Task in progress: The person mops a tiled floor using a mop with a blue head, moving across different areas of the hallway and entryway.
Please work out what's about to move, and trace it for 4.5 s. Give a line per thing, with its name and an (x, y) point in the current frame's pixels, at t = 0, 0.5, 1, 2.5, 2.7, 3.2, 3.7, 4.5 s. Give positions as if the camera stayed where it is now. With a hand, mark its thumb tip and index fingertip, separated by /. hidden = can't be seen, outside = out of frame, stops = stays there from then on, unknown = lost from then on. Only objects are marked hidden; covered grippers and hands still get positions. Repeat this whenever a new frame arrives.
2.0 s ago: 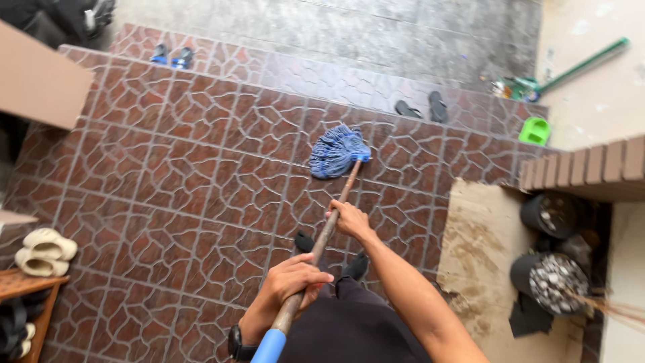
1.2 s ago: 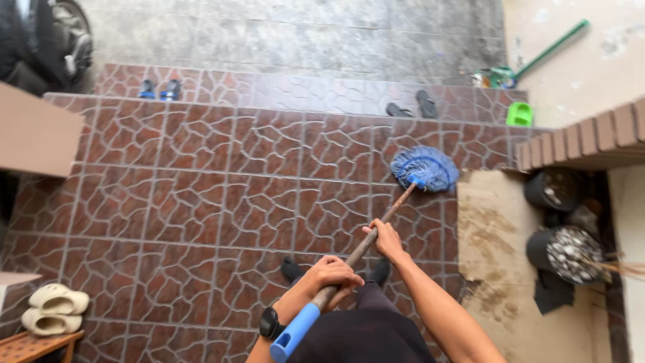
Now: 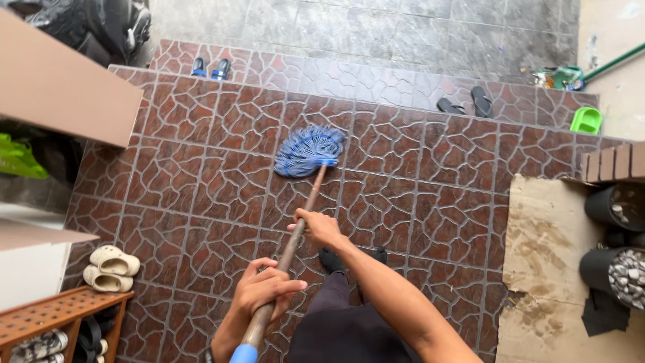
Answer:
mop with blue head: (312, 198) (443, 173) (432, 181) (416, 195) (439, 215) (372, 252) (253, 292) (405, 284)
left hand: (291, 288)/(303, 283) (421, 253)/(437, 247) (402, 247)/(419, 240) (417, 291)/(426, 283) (413, 298)/(423, 296) (334, 354)/(344, 352) outside outside
right hand: (288, 229)/(300, 223) (408, 201)/(412, 192) (393, 198)/(400, 197) (390, 214)/(393, 213) (402, 229)/(407, 227) (345, 261)/(353, 253) (251, 305)/(258, 296) (370, 293)/(377, 288)

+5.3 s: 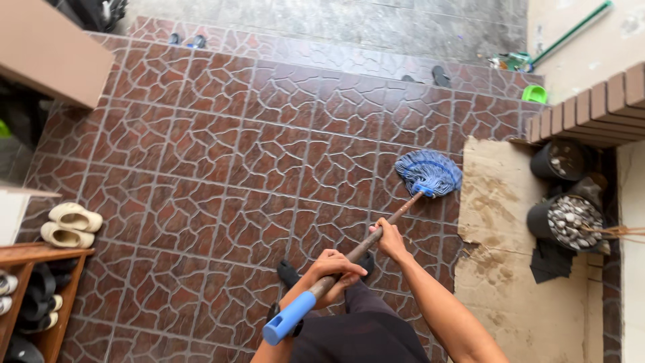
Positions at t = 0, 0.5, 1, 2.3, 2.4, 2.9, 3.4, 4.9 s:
mop with blue head: (398, 214) (253, 236) (166, 296) (420, 290) (394, 293) (214, 314) (185, 338) (343, 319)
left hand: (355, 278)/(362, 276) (198, 355)/(203, 349) outside outside outside outside outside outside
right hand: (370, 227)/(377, 227) (255, 253)/(264, 252) (173, 316)/(189, 308) (381, 292)/(390, 292) (359, 298)/(368, 294) (218, 318)/(228, 314) (184, 349)/(197, 339) (325, 318)/(333, 315)

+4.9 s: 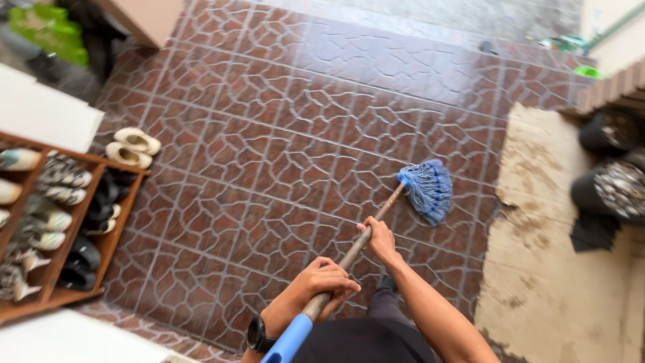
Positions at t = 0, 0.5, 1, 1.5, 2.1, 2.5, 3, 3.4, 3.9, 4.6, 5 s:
mop with blue head: (384, 209) (262, 199) (262, 225) (421, 213) (471, 259) (374, 253) (261, 255) (308, 269) (444, 246) (452, 266) (372, 250)
left hand: (347, 295)/(356, 293) (235, 306)/(239, 299) (209, 327)/(210, 318) (385, 291)/(391, 286) (434, 336)/(446, 336) (332, 360)/(343, 358) outside outside (422, 332)/(434, 329) (429, 351)/(441, 348) (360, 354)/(364, 352)
right hand: (358, 226)/(366, 227) (262, 222)/(270, 217) (245, 248)/(257, 244) (381, 230)/(387, 228) (423, 265)/(431, 267) (345, 261)/(353, 263) (247, 277)/(258, 271) (275, 289)/(287, 282) (404, 262)/(408, 257) (418, 270)/(424, 271) (360, 258)/(366, 256)

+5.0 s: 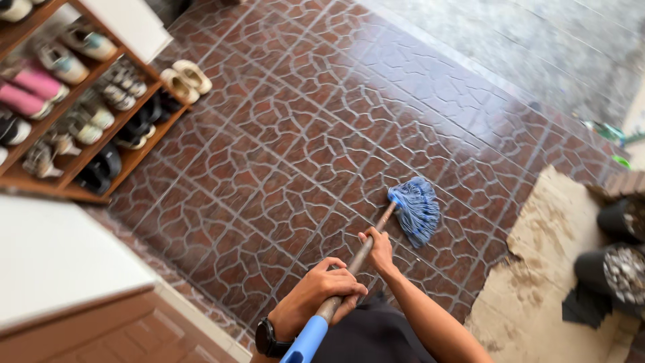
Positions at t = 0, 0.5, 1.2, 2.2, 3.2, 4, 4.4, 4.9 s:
mop with blue head: (381, 223) (243, 202) (223, 205) (209, 280) outside (276, 242) (230, 314) outside
left hand: (357, 300)/(362, 298) (207, 296)/(211, 286) (223, 304)/(220, 302) outside outside (261, 346)/(261, 339) outside outside
right hand: (360, 234)/(365, 235) (251, 235)/(256, 229) (256, 232)/(252, 230) (246, 282)/(241, 277) outside (306, 251)/(304, 244) (271, 310)/(270, 304) outside

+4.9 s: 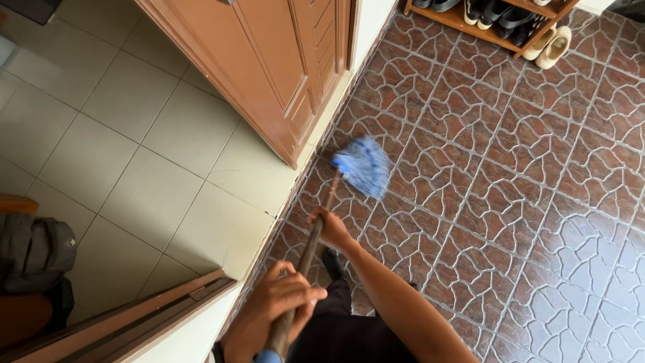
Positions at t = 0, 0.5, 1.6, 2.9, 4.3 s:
mop with blue head: (331, 199) (354, 229) (465, 291) (400, 315) (301, 304)
left hand: (316, 307)/(326, 296) (341, 342)/(344, 337) outside outside outside
right hand: (312, 225)/(312, 219) (320, 245)/(324, 241) (413, 289)/(422, 286) (364, 313)/(364, 309) (286, 296)/(286, 291)

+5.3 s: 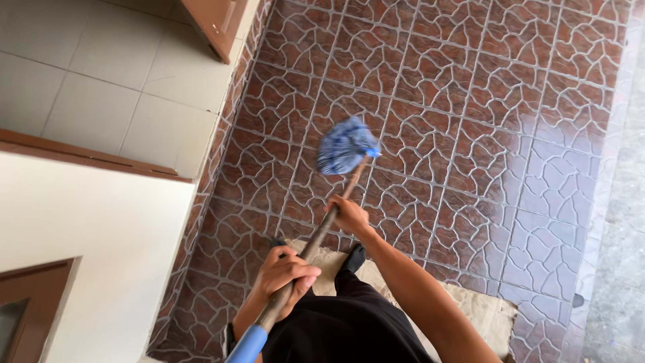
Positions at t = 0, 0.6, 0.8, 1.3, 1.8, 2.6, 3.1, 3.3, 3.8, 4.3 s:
mop with blue head: (349, 189) (345, 212) (314, 197) (231, 165) (258, 216) (316, 287) (250, 291) (226, 312) outside (308, 330)
left hand: (314, 274)/(316, 270) (282, 285)/(287, 281) (259, 279)/(264, 274) (233, 259)/(236, 247) (222, 313)/(225, 307) outside outside outside outside outside
right hand: (328, 211)/(330, 209) (323, 225)/(330, 224) (301, 212)/(308, 212) (246, 189)/(247, 183) (261, 238)/(263, 233) (295, 292)/(306, 291) (260, 291)/(262, 286) (245, 311)/(252, 303) outside (321, 314)/(323, 310)

